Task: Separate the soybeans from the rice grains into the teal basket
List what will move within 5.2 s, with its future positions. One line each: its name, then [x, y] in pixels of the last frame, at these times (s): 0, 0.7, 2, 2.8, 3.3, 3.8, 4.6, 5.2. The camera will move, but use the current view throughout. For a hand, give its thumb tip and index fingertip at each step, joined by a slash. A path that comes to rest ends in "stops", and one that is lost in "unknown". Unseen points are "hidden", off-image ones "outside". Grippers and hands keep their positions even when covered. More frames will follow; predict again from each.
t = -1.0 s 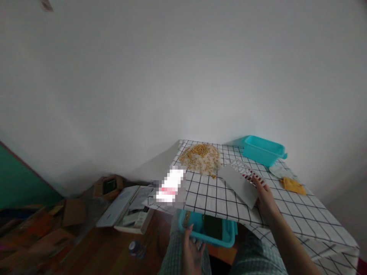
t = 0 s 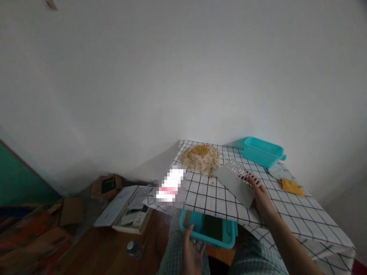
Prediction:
white slotted plastic divider: [236, 183] [235, 183] [235, 184] [236, 183] [234, 183] [234, 179] [229, 170] [229, 170]
right hand: [248, 178]/[245, 177] [246, 177]/[244, 177] [245, 176]/[243, 176] [247, 176]/[245, 176] [245, 177]/[243, 177] [245, 172]/[243, 171] [238, 162]/[235, 164] [237, 162]/[233, 164]

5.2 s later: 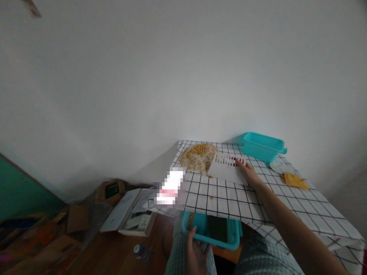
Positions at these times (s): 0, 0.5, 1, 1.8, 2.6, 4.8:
white slotted plastic divider: [229, 168] [227, 170] [234, 174] [221, 201] [226, 184] [218, 171]
teal plastic basket with soybeans: [212, 229] [211, 229] [207, 228] [203, 227] [204, 227] hidden
left hand: [193, 227]/[197, 224] [193, 228]/[196, 225] [188, 226]/[190, 223] [185, 224]/[188, 221] [184, 224]/[187, 222] unknown
right hand: [237, 160]/[233, 161] [236, 161]/[232, 162] [246, 166]/[242, 165] [234, 192]/[228, 193] [238, 178]/[233, 180] [227, 160]/[224, 163]

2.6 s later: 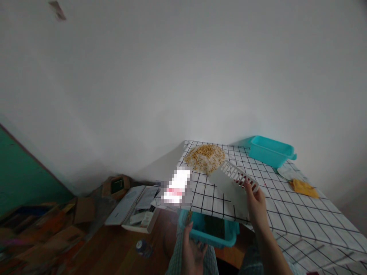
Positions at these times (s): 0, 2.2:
white slotted plastic divider: [233, 186] [225, 173]
right hand: [246, 181]/[240, 183] [235, 163]/[231, 165]

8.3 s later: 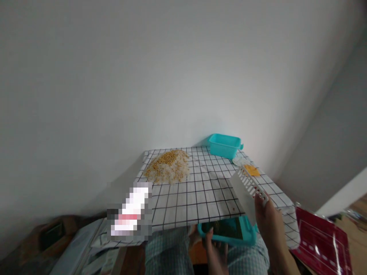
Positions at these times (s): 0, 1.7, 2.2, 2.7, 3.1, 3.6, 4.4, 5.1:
white slotted plastic divider: [248, 192] [228, 213] [193, 174] [196, 173] [202, 162] [202, 163] [200, 169] [200, 172]
teal plastic basket with soybeans: [227, 231] [216, 241] [196, 242] [192, 241] [194, 240] [196, 243] stops
left hand: [209, 231]/[210, 228] [197, 239]/[201, 236] [172, 248]/[179, 246] [171, 249]/[176, 245] [174, 249]/[177, 246] [173, 250]/[180, 247] stops
right hand: [257, 198]/[255, 191] [246, 223]/[234, 210] [204, 179]/[200, 172] [205, 172]/[202, 170] [211, 161]/[208, 161] [212, 162]/[209, 163] [211, 163]/[208, 165] [210, 164]/[207, 167]

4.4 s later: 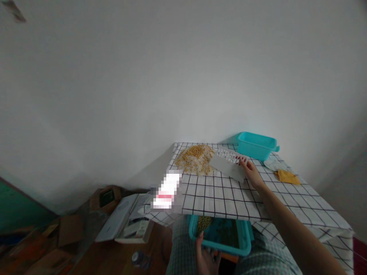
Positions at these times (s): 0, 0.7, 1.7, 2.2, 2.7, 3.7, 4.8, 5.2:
white slotted plastic divider: [229, 164] [228, 168] [228, 169] [228, 169] [227, 169] [226, 171] stops
teal plastic basket with soybeans: [221, 235] [220, 234] [217, 233] [215, 231] [215, 231] [215, 231] [212, 230] [209, 230]
left hand: [200, 234]/[205, 233] [200, 234]/[205, 234] [197, 233]/[201, 231] [194, 232]/[200, 229] [194, 232]/[200, 229] [194, 233]/[200, 230] [193, 230]/[198, 229] [190, 230]/[197, 227]
right hand: [241, 160]/[237, 162] [240, 161]/[236, 164] [240, 162]/[236, 166] [240, 163]/[236, 166] [239, 163]/[235, 166] [238, 164]/[235, 168] stops

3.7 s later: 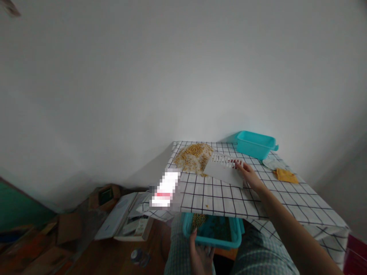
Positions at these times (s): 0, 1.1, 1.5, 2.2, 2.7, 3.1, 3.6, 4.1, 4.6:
white slotted plastic divider: [224, 170] [223, 170] [223, 171] [218, 186] [221, 198] [225, 168] [226, 171] stops
right hand: [236, 163]/[234, 167] [236, 163]/[232, 166] [236, 163]/[232, 168] [228, 176]/[225, 182] [228, 183]/[222, 187] [236, 163]/[234, 166] [237, 163]/[235, 167] [235, 164]/[232, 166] [234, 164]/[231, 167]

